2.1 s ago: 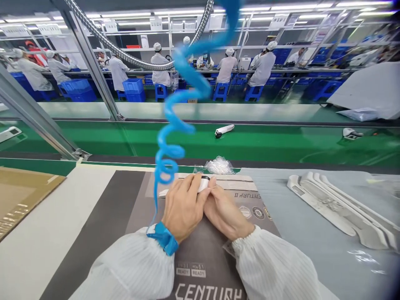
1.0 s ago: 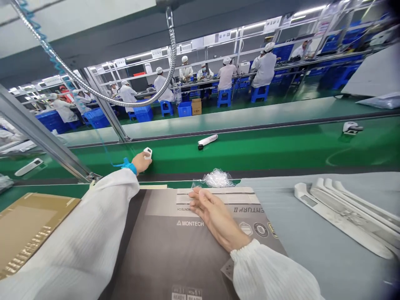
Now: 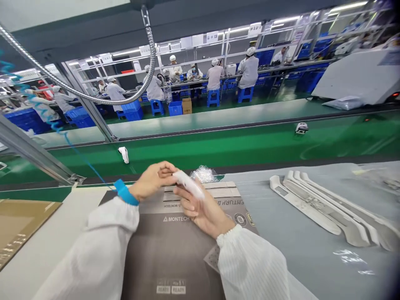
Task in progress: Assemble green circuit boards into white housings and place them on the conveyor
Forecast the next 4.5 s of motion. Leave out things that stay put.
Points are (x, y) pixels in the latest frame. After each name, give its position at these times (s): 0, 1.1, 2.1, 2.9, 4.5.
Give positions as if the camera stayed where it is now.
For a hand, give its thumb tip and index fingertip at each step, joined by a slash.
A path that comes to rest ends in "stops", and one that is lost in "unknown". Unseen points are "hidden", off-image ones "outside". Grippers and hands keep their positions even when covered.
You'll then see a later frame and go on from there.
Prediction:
white thermometer body: (189, 184) (129, 195) (109, 196) (167, 199) (130, 155)
white plastic housing cover: (302, 205) (302, 205) (274, 207) (193, 203) hidden
left hand: (180, 175)/(176, 171) (165, 189)/(165, 186) (160, 181)/(169, 181) (192, 209)/(192, 195) (141, 164)/(140, 163)
right hand: (192, 178)/(179, 185) (212, 171)/(213, 173) (257, 178)/(256, 181) (204, 175)/(191, 186) (186, 185)/(192, 177)

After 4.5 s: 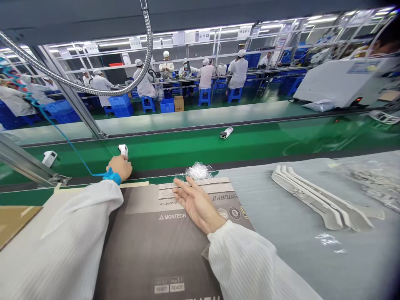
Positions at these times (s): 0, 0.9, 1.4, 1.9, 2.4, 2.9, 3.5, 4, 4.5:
white thermometer body: (123, 152) (72, 157) stops
white thermometer body: (226, 133) (226, 133) (226, 133) (226, 133) (226, 133) (226, 133) (226, 133) (178, 136) (170, 175)
left hand: (134, 161)/(132, 161) (163, 185)/(163, 181) (162, 185)/(162, 180) (162, 185)/(162, 181) (163, 185)/(162, 180) (163, 184)/(162, 180) (159, 178)/(159, 176) (172, 144)/(172, 140) (159, 146)/(156, 164)
right hand: (182, 182)/(187, 174) (174, 199)/(177, 184) (173, 199)/(177, 185) (173, 200)/(177, 185) (173, 200)/(177, 185) (173, 201)/(176, 186) (172, 201)/(175, 187) (174, 199)/(175, 187) (185, 176)/(177, 180)

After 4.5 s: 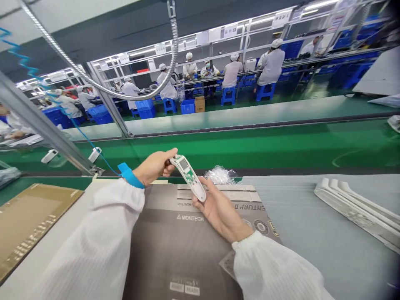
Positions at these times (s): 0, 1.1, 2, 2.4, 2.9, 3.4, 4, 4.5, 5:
white thermometer body: (189, 177) (183, 194) (184, 190) (169, 188) (162, 190) (161, 190) (153, 181) (179, 192) (190, 196)
white plastic housing cover: (356, 221) (356, 221) (356, 221) (356, 221) (348, 211) (215, 213) (190, 188) (194, 196) (201, 202)
left hand: (179, 147)/(176, 164) (194, 201)/(202, 190) (196, 207)/(199, 183) (186, 196)/(188, 185) (186, 190)/(184, 185) (191, 193)/(190, 188) (171, 180)/(174, 172) (193, 197)/(195, 185) (204, 205)/(198, 198)
right hand: (204, 179)/(195, 182) (204, 190)/(206, 192) (202, 188)/(204, 193) (239, 184)/(240, 187) (347, 209)/(355, 216) (214, 210)/(207, 205) (198, 191)/(200, 178) (198, 190)/(197, 176) (216, 174)/(204, 186)

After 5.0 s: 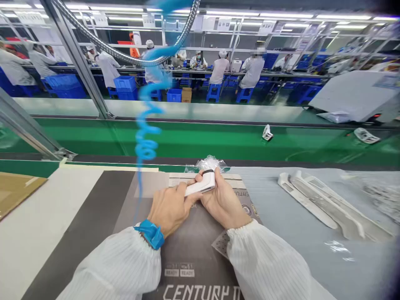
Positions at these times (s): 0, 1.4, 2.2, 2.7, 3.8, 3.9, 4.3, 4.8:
white thermometer body: (201, 182) hidden (76, 131) stops
right hand: (216, 163)/(204, 174) (200, 171)/(193, 169) (190, 185)/(192, 172) stops

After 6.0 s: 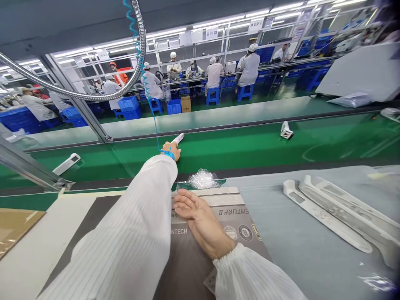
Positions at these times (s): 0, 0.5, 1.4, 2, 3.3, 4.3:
white thermometer body: (177, 140) (174, 241) (116, 212) (160, 205) (71, 225) (166, 209)
white plastic housing cover: (324, 216) (324, 216) (324, 216) (324, 216) (310, 210) (183, 207)
left hand: (180, 151)/(176, 146) (177, 196)/(178, 182) (154, 199)/(160, 194) (174, 210)/(178, 202) (145, 190)/(146, 185) (185, 218)/(184, 196)
right hand: (176, 211)/(179, 193) (184, 189)/(171, 197) (178, 207)/(178, 214) (186, 191)/(190, 194) (288, 185)/(279, 182) (194, 184)/(182, 190)

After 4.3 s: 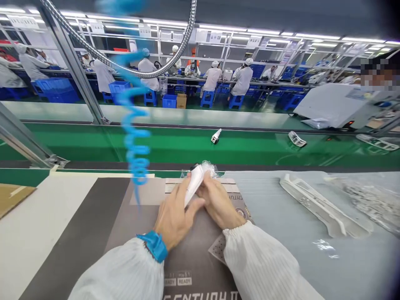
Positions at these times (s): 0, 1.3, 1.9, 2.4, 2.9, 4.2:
white thermometer body: (194, 183) (177, 193) (177, 198) (156, 175) (176, 201) (120, 142)
white thermometer body: (216, 136) (216, 136) (216, 136) (216, 136) (216, 136) (163, 133)
white plastic housing cover: (196, 188) (176, 190) hidden hidden hidden hidden
left hand: (197, 197)/(194, 180) (178, 176)/(182, 191) (187, 180)/(188, 198) (167, 161)/(171, 175) (188, 170)/(192, 193) (167, 141)/(162, 135)
right hand: (209, 168)/(194, 174) (195, 177)/(187, 173) (193, 181)/(191, 175) (194, 177)/(190, 167) (190, 183)/(183, 179) (192, 177)/(188, 176)

